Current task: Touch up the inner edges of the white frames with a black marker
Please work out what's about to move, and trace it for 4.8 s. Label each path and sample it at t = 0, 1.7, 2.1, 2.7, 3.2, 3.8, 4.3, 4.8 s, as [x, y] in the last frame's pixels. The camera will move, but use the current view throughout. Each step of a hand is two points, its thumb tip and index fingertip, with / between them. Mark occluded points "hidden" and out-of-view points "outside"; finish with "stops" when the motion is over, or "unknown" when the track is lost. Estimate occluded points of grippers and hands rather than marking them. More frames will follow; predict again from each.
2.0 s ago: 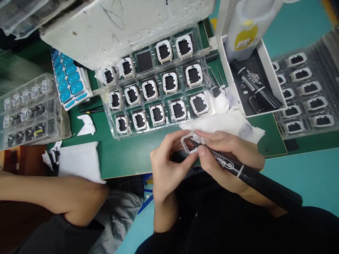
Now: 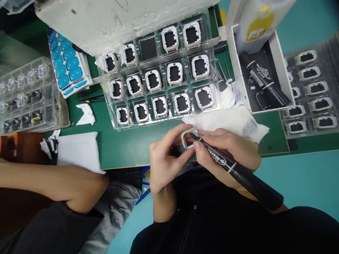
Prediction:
left hand: [197, 145]/[192, 127] [203, 151]/[188, 129] [200, 147]/[190, 126] [198, 145]/[192, 126] [196, 143]/[192, 126] [206, 151]/[191, 126] [201, 146]/[192, 124] [200, 144]/[195, 124]

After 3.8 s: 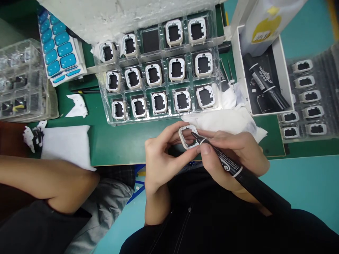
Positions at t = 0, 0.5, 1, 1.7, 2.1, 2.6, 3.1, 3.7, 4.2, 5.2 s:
black marker pen: [240, 173] [241, 172] [240, 172] [242, 172] [250, 172] [251, 172] [240, 171] [238, 171] [257, 174] [249, 176]
left hand: [205, 151]/[191, 125] [200, 146]/[192, 123] [199, 144]/[196, 123] [205, 149]/[192, 124] [208, 152]/[194, 129] [207, 153]/[193, 130] [202, 148]/[194, 125] [201, 145]/[196, 126] [209, 156]/[196, 129] [208, 155]/[195, 127]
right hand: [197, 148]/[203, 144] [196, 148]/[204, 143] [197, 147]/[205, 142] [197, 148]/[203, 145] [199, 151]/[215, 143] [205, 150]/[214, 142] [195, 148]/[203, 144] [197, 147]/[202, 143] [206, 157]/[213, 158] [203, 152]/[210, 151]

